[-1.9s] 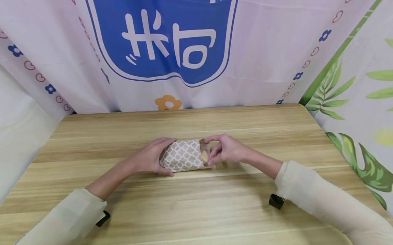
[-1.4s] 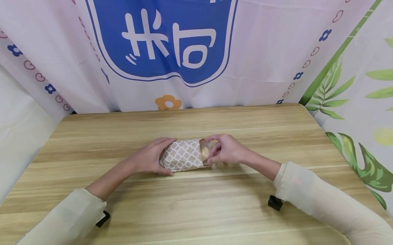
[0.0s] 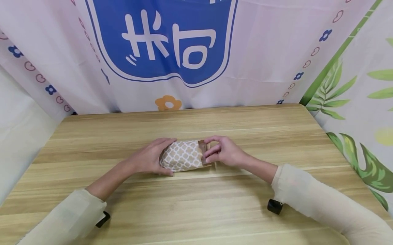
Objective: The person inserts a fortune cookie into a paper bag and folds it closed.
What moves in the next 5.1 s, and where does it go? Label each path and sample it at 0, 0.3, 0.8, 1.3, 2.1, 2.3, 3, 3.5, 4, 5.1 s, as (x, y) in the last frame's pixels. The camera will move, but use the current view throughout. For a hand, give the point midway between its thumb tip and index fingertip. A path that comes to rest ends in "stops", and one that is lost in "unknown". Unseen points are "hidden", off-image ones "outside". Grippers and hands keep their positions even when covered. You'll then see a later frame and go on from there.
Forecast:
tan and white patterned paper bag: (183, 156) (183, 156) (183, 156) (183, 156) (184, 156) (184, 155) (182, 159) (183, 161) (189, 162) (196, 159)
right hand: (199, 151) (201, 151) (199, 153) (198, 153) (200, 154) (203, 151) (211, 150) (205, 151) (200, 145) (200, 137)

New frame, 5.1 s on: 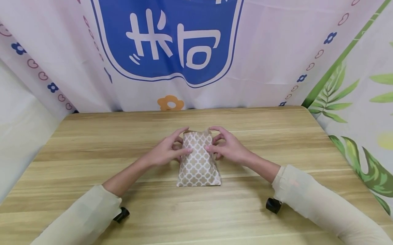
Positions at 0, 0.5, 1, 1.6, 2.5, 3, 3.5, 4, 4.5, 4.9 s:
tan and white patterned paper bag: (198, 159) (199, 153) (200, 146) (201, 145) (201, 147) (201, 147) (200, 148) (202, 148) (202, 150) (201, 151)
fortune cookie in clear wrapper: hidden hidden (205, 126) (202, 131) (201, 137) (202, 138) (201, 139) (202, 139) hidden hidden
left hand: (184, 138) (188, 135) (189, 134) (188, 139) (188, 144) (188, 146) (188, 147) (190, 139) (193, 135) (193, 135)
right hand: (202, 138) (203, 132) (204, 129) (206, 133) (206, 138) (207, 140) (208, 142) (207, 137) (205, 132) (205, 132)

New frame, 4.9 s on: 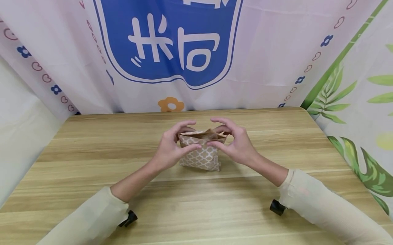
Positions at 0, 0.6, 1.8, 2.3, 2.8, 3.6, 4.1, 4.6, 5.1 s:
right hand: (205, 132) (207, 138) (210, 141) (207, 141) (208, 142) (206, 132) stops

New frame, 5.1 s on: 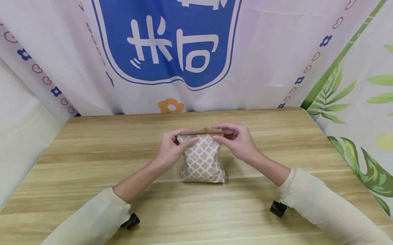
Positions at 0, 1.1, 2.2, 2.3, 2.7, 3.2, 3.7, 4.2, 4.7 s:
tan and white patterned paper bag: (202, 158) (202, 164) (204, 167) stops
left hand: (191, 136) (190, 139) (189, 143) (189, 144) (189, 147) (191, 148) (192, 150) (195, 145) (202, 142)
right hand: (208, 133) (207, 138) (210, 140) (210, 141) stops

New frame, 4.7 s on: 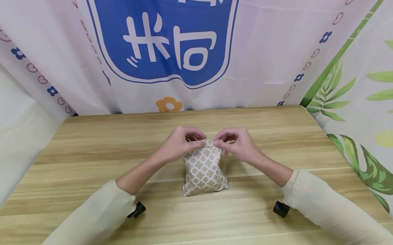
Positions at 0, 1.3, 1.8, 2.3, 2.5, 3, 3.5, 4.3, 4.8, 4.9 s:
left hand: (200, 141) (205, 143) (206, 144) (200, 145) (199, 145) (193, 146) (189, 145) (185, 143) (190, 144) (193, 144)

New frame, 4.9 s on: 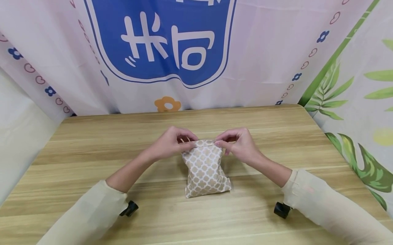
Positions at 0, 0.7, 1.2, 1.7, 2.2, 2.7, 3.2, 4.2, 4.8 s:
left hand: (192, 144) (206, 144) (192, 145) (186, 143) (189, 142) (190, 143) (188, 143) (183, 143) (181, 143)
right hand: (210, 143) (208, 142) (211, 142) (213, 140) (201, 141) (195, 142) (204, 142) (214, 143) (211, 143)

